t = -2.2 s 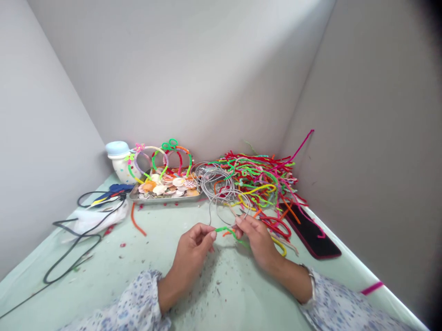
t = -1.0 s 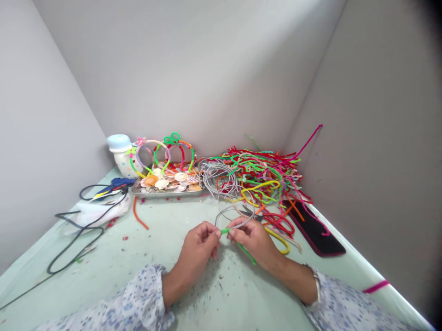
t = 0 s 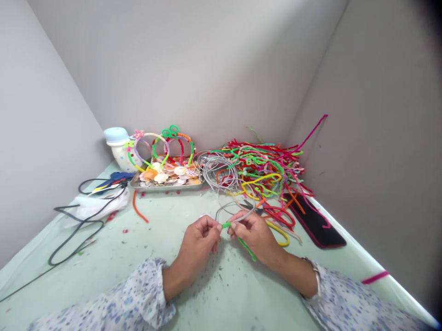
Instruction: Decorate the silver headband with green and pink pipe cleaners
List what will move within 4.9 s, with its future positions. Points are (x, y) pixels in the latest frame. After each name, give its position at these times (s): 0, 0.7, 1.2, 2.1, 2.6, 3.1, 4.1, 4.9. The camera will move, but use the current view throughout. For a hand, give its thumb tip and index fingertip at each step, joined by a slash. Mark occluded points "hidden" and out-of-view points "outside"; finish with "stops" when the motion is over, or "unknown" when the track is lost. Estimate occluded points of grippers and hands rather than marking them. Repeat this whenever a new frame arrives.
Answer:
green pipe cleaner: (239, 239) (239, 240) (239, 233) (230, 232) (230, 236) (231, 240) (235, 234) (233, 232)
left hand: (222, 225)/(219, 234) (222, 227)/(218, 236) (217, 216)/(223, 231) (219, 219)/(221, 220) (224, 222)/(222, 229) (225, 223)/(223, 232) (225, 226)/(224, 233) (223, 227)/(223, 232)

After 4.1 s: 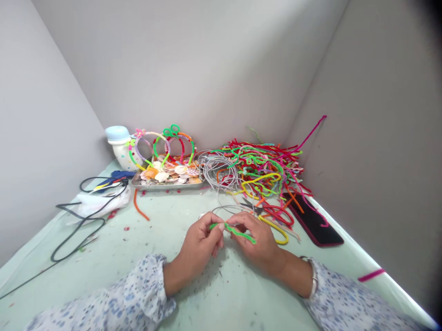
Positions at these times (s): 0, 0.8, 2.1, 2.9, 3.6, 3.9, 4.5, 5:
green pipe cleaner: (235, 232) (233, 229) (232, 219) (230, 217) (230, 217) (226, 218) stops
left hand: (226, 223)/(225, 230) (224, 224)/(223, 229) (224, 229)/(225, 236) (226, 230)/(226, 237) (225, 231)/(227, 236) stops
right hand: (231, 228)/(228, 225) (231, 228)/(228, 226) (230, 228)/(233, 231) (231, 227)/(232, 233) (231, 224)/(232, 233) (230, 226)/(231, 234) stops

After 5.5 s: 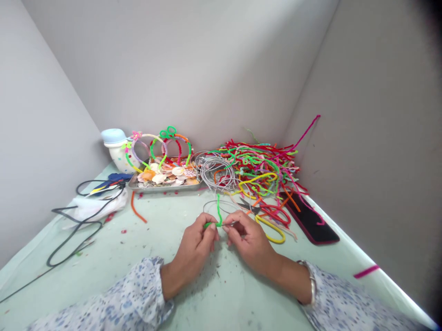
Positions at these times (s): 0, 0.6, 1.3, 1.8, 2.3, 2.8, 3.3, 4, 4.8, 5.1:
green pipe cleaner: (220, 219) (221, 216) (220, 219) (221, 224) (221, 224) (222, 226) (222, 227) (223, 233) (221, 234) (216, 228)
right hand: (226, 227)/(225, 226) (226, 227)/(222, 225) (227, 226)/(222, 225) (227, 225)/(223, 227) (227, 227)/(223, 225) (227, 227)/(224, 231) (227, 226)/(223, 229) (229, 225)/(226, 236) stops

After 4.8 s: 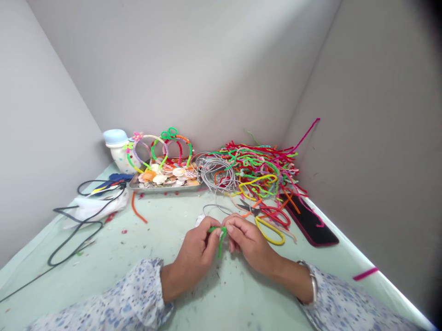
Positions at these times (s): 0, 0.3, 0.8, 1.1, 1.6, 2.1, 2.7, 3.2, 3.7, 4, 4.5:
left hand: (220, 229)/(222, 236) (221, 230)/(221, 237) (222, 229)/(224, 237) (221, 229)/(225, 240) (221, 229)/(219, 242) (221, 229)/(217, 244) (217, 222)/(214, 238) (219, 223)/(214, 240) stops
right hand: (228, 225)/(224, 236) (226, 227)/(226, 234) (228, 226)/(226, 231) (228, 227)/(224, 232) (227, 228)/(224, 234) (227, 229)/(223, 235) (229, 230)/(222, 225) stops

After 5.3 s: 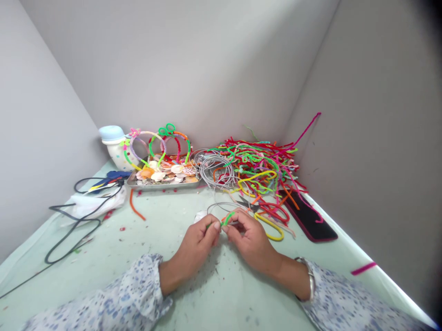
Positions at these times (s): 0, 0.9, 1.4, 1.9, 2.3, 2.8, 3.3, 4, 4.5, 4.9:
left hand: (220, 223)/(217, 240) (221, 224)/(218, 240) (222, 227)/(224, 241) (220, 225)/(218, 240) (222, 228)/(223, 241) (223, 228)/(223, 238) (221, 228)/(221, 232) (219, 226)/(218, 229) (218, 225)/(217, 230) (215, 221)/(217, 235)
right hand: (225, 227)/(226, 227) (226, 224)/(227, 229) (227, 223)/(230, 234) (228, 220)/(230, 234) (228, 221)/(230, 236) (228, 221)/(230, 233) (228, 220)/(227, 230) (226, 227)/(225, 224) (227, 229)/(217, 227) (226, 228)/(217, 226)

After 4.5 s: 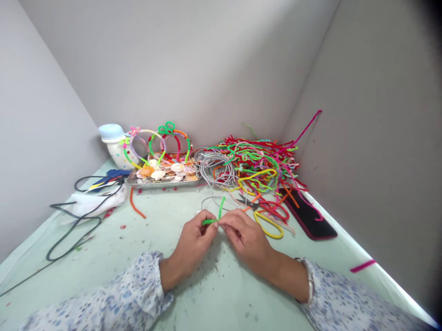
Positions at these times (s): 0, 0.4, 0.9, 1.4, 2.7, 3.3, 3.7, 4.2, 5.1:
green pipe cleaner: (220, 215) (220, 214) (220, 213) (220, 214) (221, 215) (219, 222) (220, 221) (220, 221) (225, 233)
left hand: (218, 223)/(217, 228) (215, 219)/(216, 233) (215, 219)/(215, 236) (214, 219)/(215, 238) (214, 219)/(215, 237) (216, 219)/(215, 237) (216, 219)/(216, 236) (216, 219)/(216, 236) (218, 222)/(216, 240)
right hand: (227, 226)/(217, 224) (226, 226)/(216, 224) (225, 225)/(218, 222) (225, 224)/(218, 220) (226, 223)/(220, 218) (226, 222)/(221, 221) (226, 221)/(221, 218) (226, 222)/(222, 221) (227, 224)/(226, 228)

